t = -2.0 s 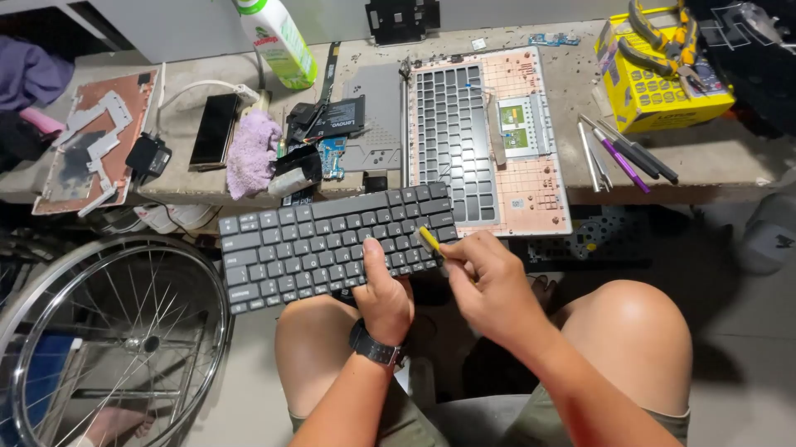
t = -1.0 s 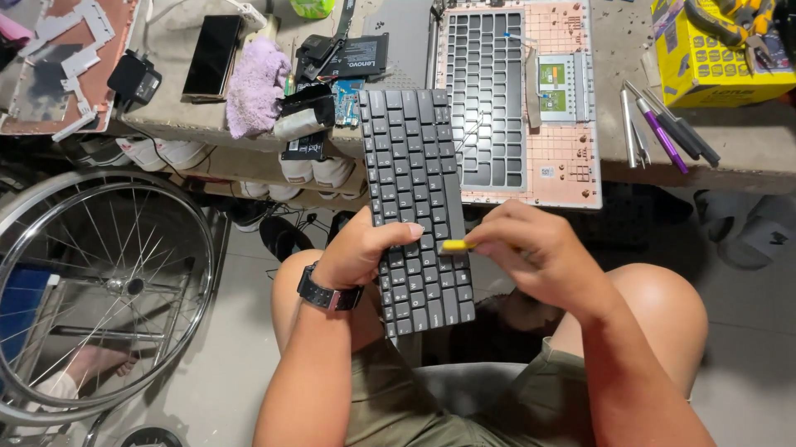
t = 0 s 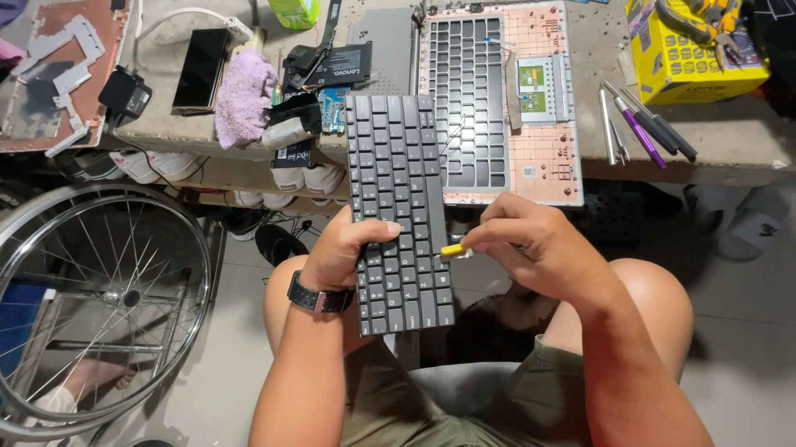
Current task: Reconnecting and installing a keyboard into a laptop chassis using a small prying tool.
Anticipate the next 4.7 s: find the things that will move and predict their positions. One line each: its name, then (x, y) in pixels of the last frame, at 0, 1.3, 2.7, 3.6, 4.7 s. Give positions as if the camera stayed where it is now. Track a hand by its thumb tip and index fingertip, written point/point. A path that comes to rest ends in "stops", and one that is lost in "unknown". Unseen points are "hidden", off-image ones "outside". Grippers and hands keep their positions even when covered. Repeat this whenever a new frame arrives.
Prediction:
dark gray laptop keyboard: (399, 211) (368, 190) (360, 185) stops
small yellow brush: (461, 248) (459, 228) (451, 225) (457, 224) (472, 219)
left hand: (396, 236)/(396, 225) (369, 219)/(368, 201) (369, 208)/(362, 195) (379, 208)/(373, 202) (361, 206)/(346, 195)
right hand: (477, 238)/(467, 248) (477, 236)/(461, 224) (468, 237)/(450, 227) (476, 232)/(452, 225) (486, 235)/(475, 215)

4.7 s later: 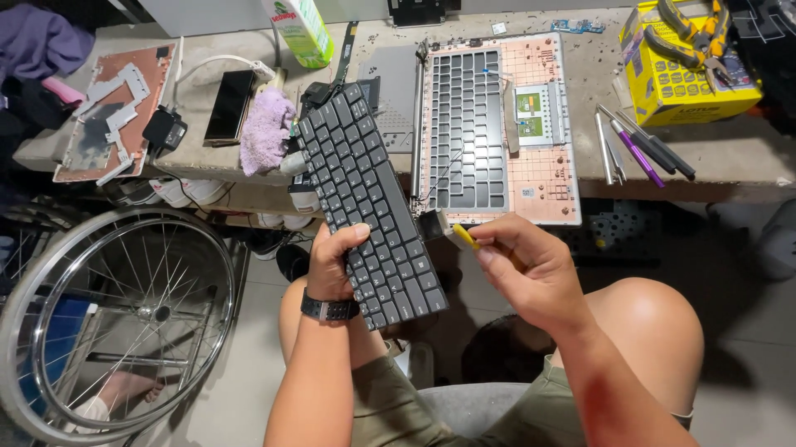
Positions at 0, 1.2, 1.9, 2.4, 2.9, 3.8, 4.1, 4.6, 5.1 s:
dark gray laptop keyboard: (372, 205) (399, 218) (409, 212) (414, 215) (403, 211) (388, 208) (372, 205) (405, 214) (416, 218)
small yellow brush: (469, 238) (457, 225) (478, 211) (473, 213) (461, 225) (457, 238) (490, 216) (461, 225) (478, 207)
left hand: (368, 227)/(354, 217) (404, 240)/(399, 228) (418, 241)/(417, 228) (427, 232)/(425, 218) (411, 217)/(409, 213) (397, 210)/(396, 211) (381, 206)/(377, 204) (417, 221)/(415, 216) (426, 225)/(423, 224)
right hand: (483, 254)/(472, 235) (469, 234)/(461, 229) (486, 226)/(481, 199) (482, 225)/(474, 201) (469, 238)/(456, 216) (472, 250)/(456, 238) (500, 229)/(488, 209) (471, 235)/(458, 216) (489, 217)/(480, 195)

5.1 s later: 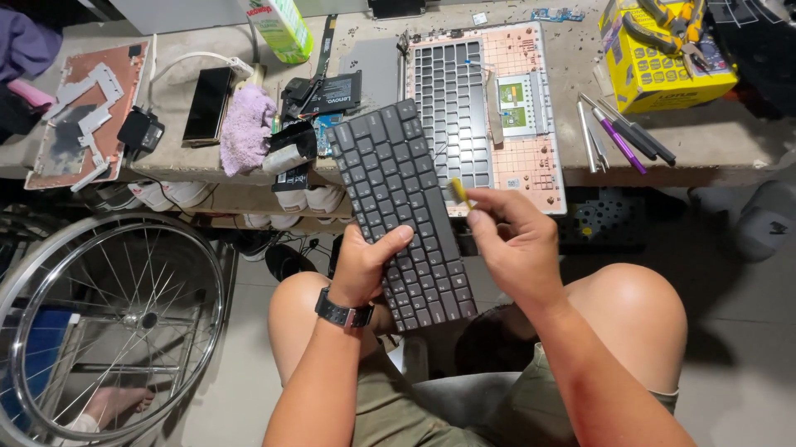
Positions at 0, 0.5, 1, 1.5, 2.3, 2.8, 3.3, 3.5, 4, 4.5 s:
dark gray laptop keyboard: (403, 214) (397, 212) (400, 213) (394, 210) (390, 211) (377, 206) (389, 207) (383, 207) (342, 205) (370, 211)
small yellow brush: (465, 200) (457, 227) (463, 208) (453, 217) (449, 222) (441, 229) (445, 219) (442, 223) (468, 235) (534, 203)
left hand: (413, 220)/(410, 219) (406, 218)/(404, 215) (407, 223)/(405, 220) (404, 215)/(401, 213) (399, 214)/(398, 216) (383, 210)/(382, 214) (399, 210)/(395, 213) (393, 209)/(391, 214) (338, 203)/(334, 202) (373, 222)/(366, 237)
right hand: (476, 210)/(466, 188) (472, 235)/(456, 221) (473, 223)/(464, 204) (464, 232)/(455, 214) (457, 236)/(449, 220) (449, 245)/(442, 231) (453, 235)/(446, 219) (454, 236)/(444, 221) (477, 242)/(467, 225) (544, 240)/(539, 197)

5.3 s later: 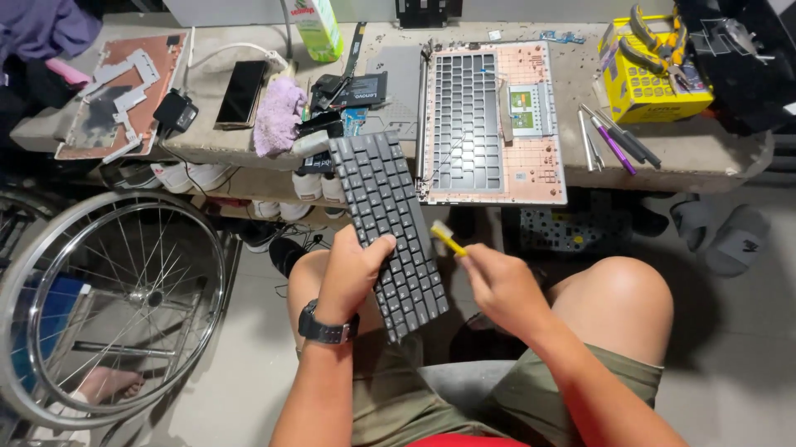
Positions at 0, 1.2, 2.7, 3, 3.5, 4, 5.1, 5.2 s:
dark gray laptop keyboard: (389, 233) (375, 255) (390, 253) (393, 255) (397, 254) (376, 252) (392, 253) (401, 258)
small yellow brush: (455, 246) (432, 269) (430, 257) (429, 255) (427, 248) (434, 265) (431, 256) (431, 251)
left hand: (394, 234)/(392, 239) (391, 274)/(385, 293) (409, 278)/(403, 305) (411, 281)/(407, 297) (415, 280)/(418, 291) (392, 265)/(390, 285) (405, 279)/(401, 289) (416, 281)/(415, 288)
right hand: (469, 262)/(458, 264) (447, 284)/(439, 272) (444, 272)/(440, 260) (441, 269)/(438, 261) (439, 263)/(436, 256) (448, 282)/(446, 276) (443, 270)/(442, 266) (443, 266)/(443, 263)

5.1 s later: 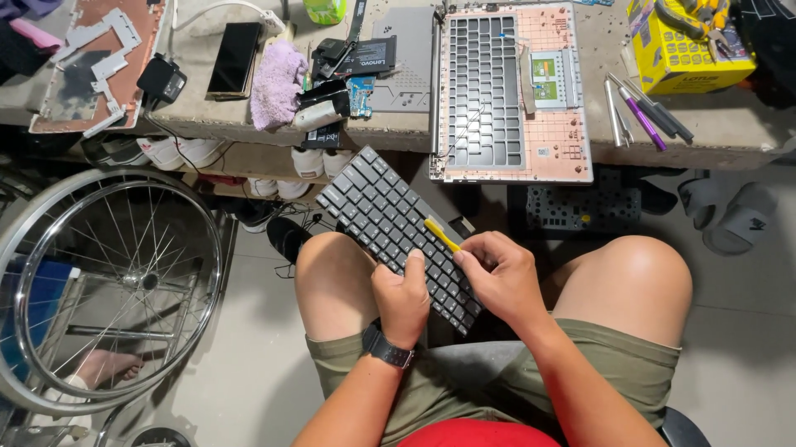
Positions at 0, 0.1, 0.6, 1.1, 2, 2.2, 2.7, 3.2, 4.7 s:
dark gray laptop keyboard: (402, 236) (410, 242) (364, 236) (370, 229) (372, 233) (366, 233) (388, 236) (405, 245) (413, 248)
small yellow brush: (446, 240) (446, 234) (481, 238) (458, 255) (460, 243) (475, 230) (506, 233) (471, 247) (476, 264)
left hand: (415, 263)/(412, 273) (427, 265)/(426, 272) (370, 241)/(346, 249) (387, 243)/(377, 272) (389, 248)/(387, 269) (377, 245)/(374, 261) (396, 256)/(383, 267) (404, 251)/(389, 262) (405, 253)/(402, 251)
right hand: (459, 254)/(458, 251) (458, 250)/(458, 247) (494, 258)/(490, 255) (480, 266)/(473, 264) (475, 256)/(473, 254) (490, 247)/(483, 244) (518, 244)/(512, 230) (494, 242)/(483, 242) (495, 259)/(489, 264)

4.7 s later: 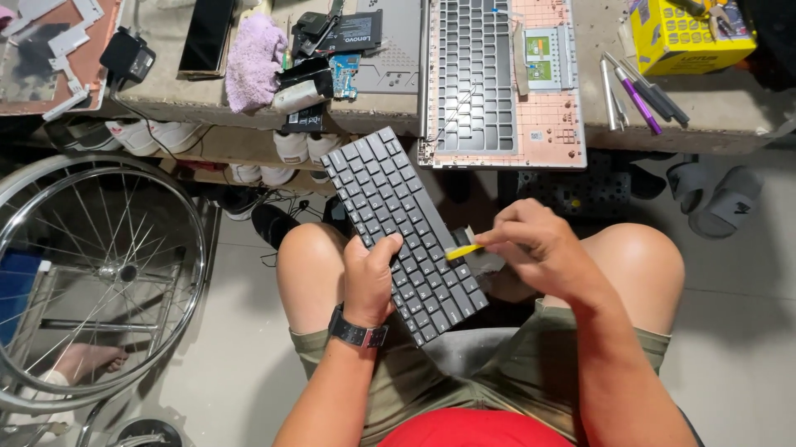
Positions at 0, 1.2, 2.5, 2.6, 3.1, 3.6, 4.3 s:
dark gray laptop keyboard: (404, 233) (397, 230) (391, 239) (391, 237) (391, 239) (383, 233) (359, 224)
small yellow brush: (469, 250) (485, 243) (468, 254) (455, 263) (454, 267) (476, 246) (441, 255)
left hand: (395, 239)/(392, 236) (400, 240)/(390, 255) (388, 246)/(382, 246) (389, 245)/(381, 249) (389, 247)/(388, 236) (383, 248)/(382, 257) (370, 240)/(359, 271)
right hand: (489, 245)/(482, 250) (510, 238)/(500, 241) (490, 247)/(483, 253) (476, 253)/(469, 261) (475, 258)/(470, 264) (494, 246)/(481, 243) (456, 264)/(447, 255)

